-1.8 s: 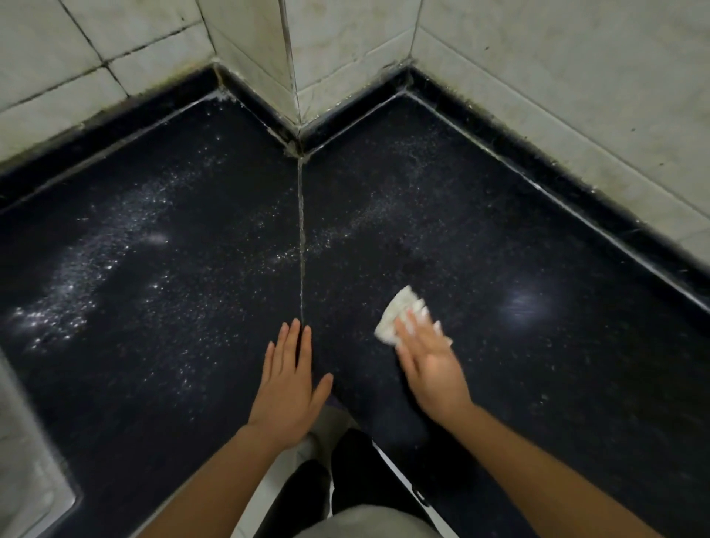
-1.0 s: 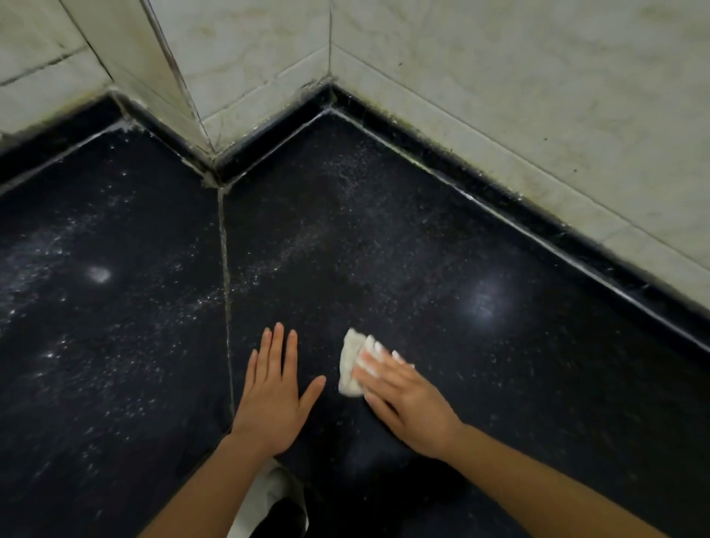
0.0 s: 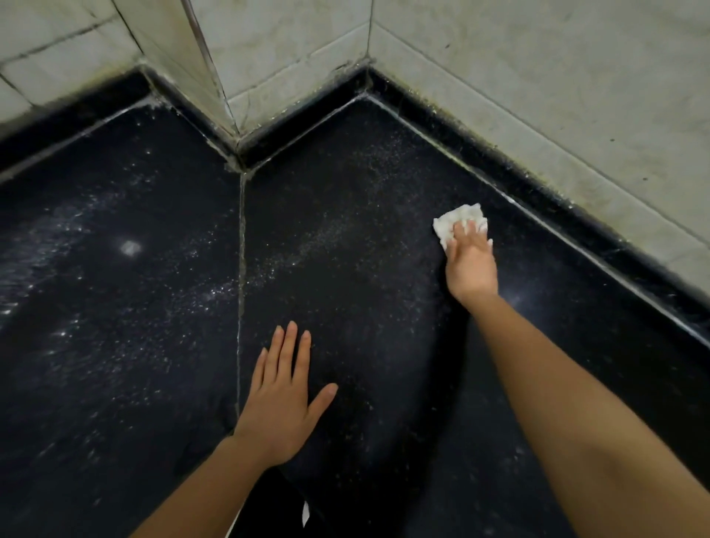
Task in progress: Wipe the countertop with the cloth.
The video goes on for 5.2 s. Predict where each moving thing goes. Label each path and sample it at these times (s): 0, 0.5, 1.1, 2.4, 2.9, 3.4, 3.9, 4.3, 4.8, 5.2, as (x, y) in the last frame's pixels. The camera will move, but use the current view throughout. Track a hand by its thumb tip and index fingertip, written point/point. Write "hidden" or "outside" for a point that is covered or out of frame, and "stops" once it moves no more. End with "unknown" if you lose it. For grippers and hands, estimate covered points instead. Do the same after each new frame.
small white cloth: (460, 226) (432, 234) (448, 248) (475, 266) (479, 220) (398, 281) (376, 214) (431, 172) (351, 222) (389, 141)
left hand: (333, 382)/(301, 326) (333, 379)/(302, 328) (357, 324)/(332, 274) (362, 320)/(334, 273) (362, 319)/(333, 270) (360, 322)/(332, 285) (360, 323)/(333, 287) (285, 196)/(263, 169) (278, 185)/(232, 160) (280, 186)/(234, 160)
right hand: (458, 241)/(460, 223) (434, 252)/(431, 232) (452, 269)/(447, 252) (471, 287)/(477, 269) (467, 231)/(480, 216) (409, 307)/(399, 284) (376, 239)/(376, 219) (423, 189)/(433, 169) (361, 243)/(351, 225) (381, 155)/(391, 139)

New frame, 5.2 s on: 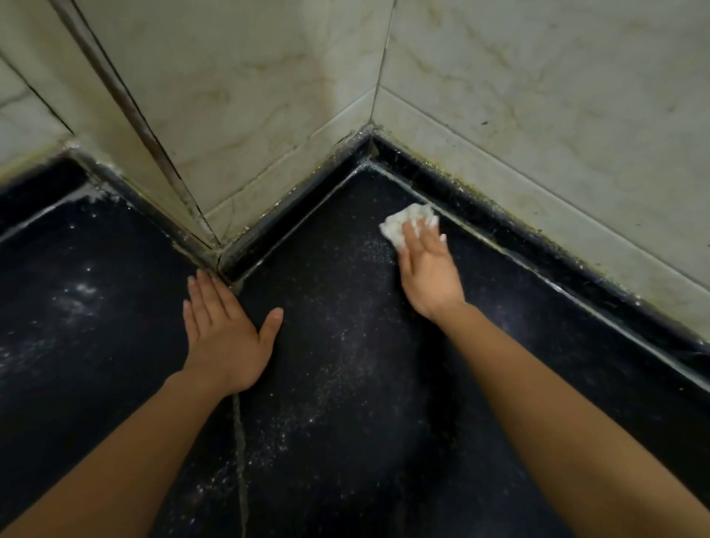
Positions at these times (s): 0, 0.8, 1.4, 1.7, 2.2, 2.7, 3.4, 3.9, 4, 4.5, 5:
small white cloth: (408, 225) (317, 246) (311, 262) (395, 198) (393, 293) (367, 384) (455, 304) (393, 442) (397, 376) (333, 405) (318, 381)
left hand: (281, 306)/(214, 271) (281, 305)/(215, 272) (279, 304)/(214, 270) (277, 305)/(214, 271) (279, 308)/(216, 272) (280, 309)/(216, 273) (280, 309)/(215, 275) (279, 310)/(215, 274) (277, 311)/(214, 275) (276, 311)/(214, 275) (259, 313)/(218, 275)
right hand: (402, 244)/(409, 220) (331, 268)/(320, 241) (328, 284)/(311, 259) (397, 213)/(397, 191) (410, 316)/(390, 290) (396, 398)/(366, 378) (458, 329)/(449, 298) (405, 485)/(389, 433) (409, 411)/(401, 366) (352, 442)/(334, 397) (324, 425)/(320, 373)

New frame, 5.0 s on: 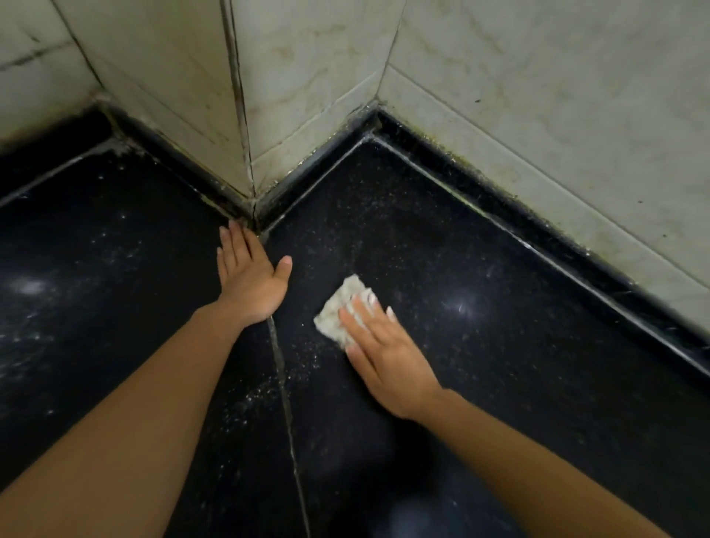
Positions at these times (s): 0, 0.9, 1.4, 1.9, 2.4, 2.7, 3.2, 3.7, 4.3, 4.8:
small white cloth: (343, 312) (387, 383) (375, 341) (306, 428) (249, 412) (326, 308) (279, 489) (300, 356) (198, 335) (238, 268)
left hand: (288, 256)/(248, 226) (341, 516)/(290, 436) (308, 492)/(288, 452) outside/(24, 521) (89, 537)/(25, 512) outside/(22, 514) (88, 522)/(28, 513) (100, 497)/outside (82, 505)/(33, 509) (75, 502)/(44, 499)
right hand: (351, 344)/(343, 306) (418, 370)/(406, 363) (368, 361)/(358, 318) (309, 460)/(281, 418) (250, 443)/(234, 399) (325, 328)/(306, 300) (293, 518)/(261, 479) (300, 379)/(296, 343) (192, 363)/(187, 320) (227, 286)/(231, 250)

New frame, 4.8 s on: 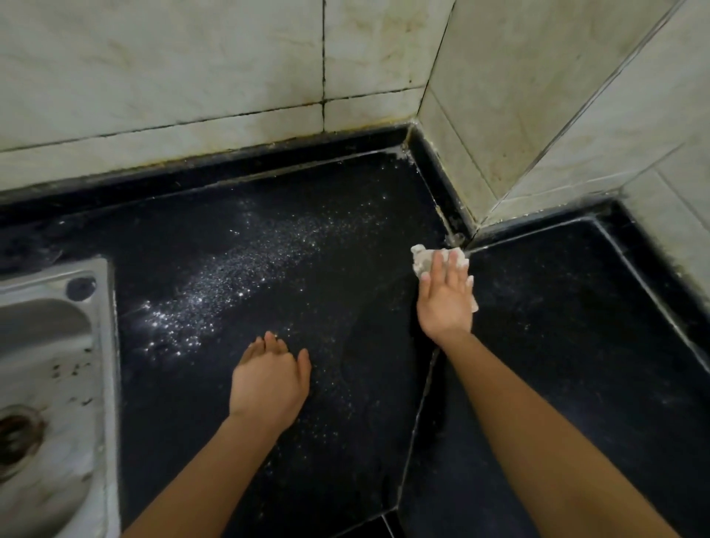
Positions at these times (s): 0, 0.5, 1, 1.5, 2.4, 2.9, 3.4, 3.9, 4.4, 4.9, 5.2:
small white cloth: (440, 267) (393, 266) (365, 275) (351, 252) (397, 185) (329, 203) (306, 177) (370, 172) (363, 187) (268, 287) (317, 207)
left hand: (303, 347)/(279, 336) (263, 260)/(258, 247) (230, 218)/(176, 207) (235, 219)/(181, 207) (233, 216)/(180, 205) (233, 215)/(182, 203) (232, 215)/(181, 204) (232, 215)/(181, 204) (232, 216)/(181, 204) (224, 214)/(180, 205) (161, 250)/(145, 231)
right hand: (428, 275)/(440, 253) (397, 281)/(395, 251) (374, 291)/(366, 263) (352, 269)/(351, 243) (395, 195)/(402, 176) (336, 218)/(325, 193) (299, 194)/(306, 159) (362, 188)/(369, 162) (363, 194)/(364, 175) (285, 300)/(266, 278) (316, 219)/(317, 194)

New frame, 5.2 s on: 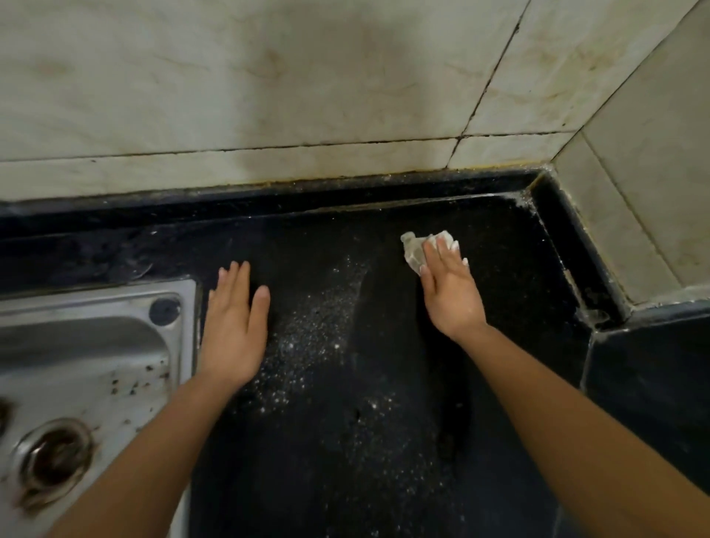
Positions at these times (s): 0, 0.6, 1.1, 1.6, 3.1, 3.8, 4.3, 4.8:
small white cloth: (428, 252) (413, 262) (336, 349) (315, 279) (301, 263) (344, 279) (357, 425) (410, 461)
left hand: (264, 286)/(246, 258) (211, 364)/(186, 326) (203, 362)/(185, 328) (200, 360)/(185, 326) (187, 361)/(180, 330) (189, 362)/(180, 330) (194, 401)/(178, 359) outside/(169, 490)
right hand: (426, 267)/(429, 237) (416, 278)/(413, 248) (356, 370)/(332, 339) (326, 301)/(315, 267) (324, 278)/(299, 249) (359, 296)/(346, 263) (391, 453)/(353, 420) (431, 493)/(409, 449)

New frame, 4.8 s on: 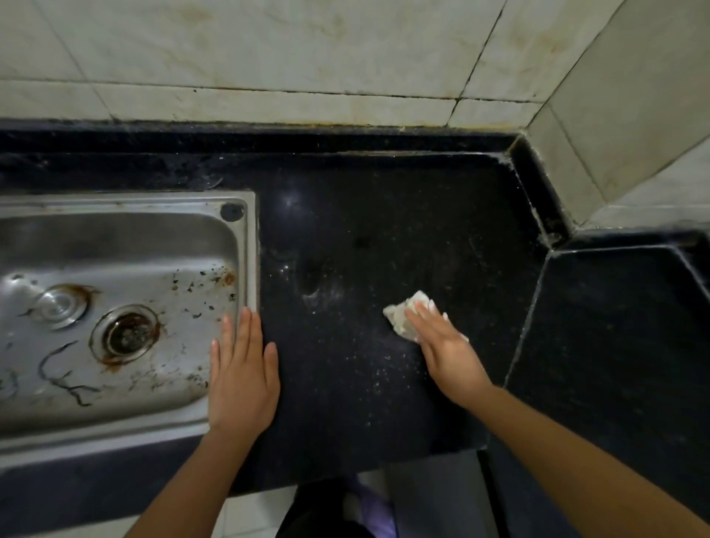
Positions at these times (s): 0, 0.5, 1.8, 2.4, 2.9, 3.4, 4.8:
small white cloth: (413, 317) (435, 301) (399, 366) (331, 399) (315, 233) (309, 286) (347, 391)
left hand: (270, 341)/(249, 310) (266, 345)/(253, 315) (266, 348)/(249, 314) (265, 343)/(251, 311) (264, 343)/(251, 312) (261, 340)/(249, 311) (264, 363)/(248, 326)
right hand: (427, 338)/(412, 309) (444, 324)/(435, 290) (428, 394)/(404, 352) (354, 433)/(321, 392) (325, 250)/(315, 223) (340, 300)/(313, 277) (383, 415)/(346, 381)

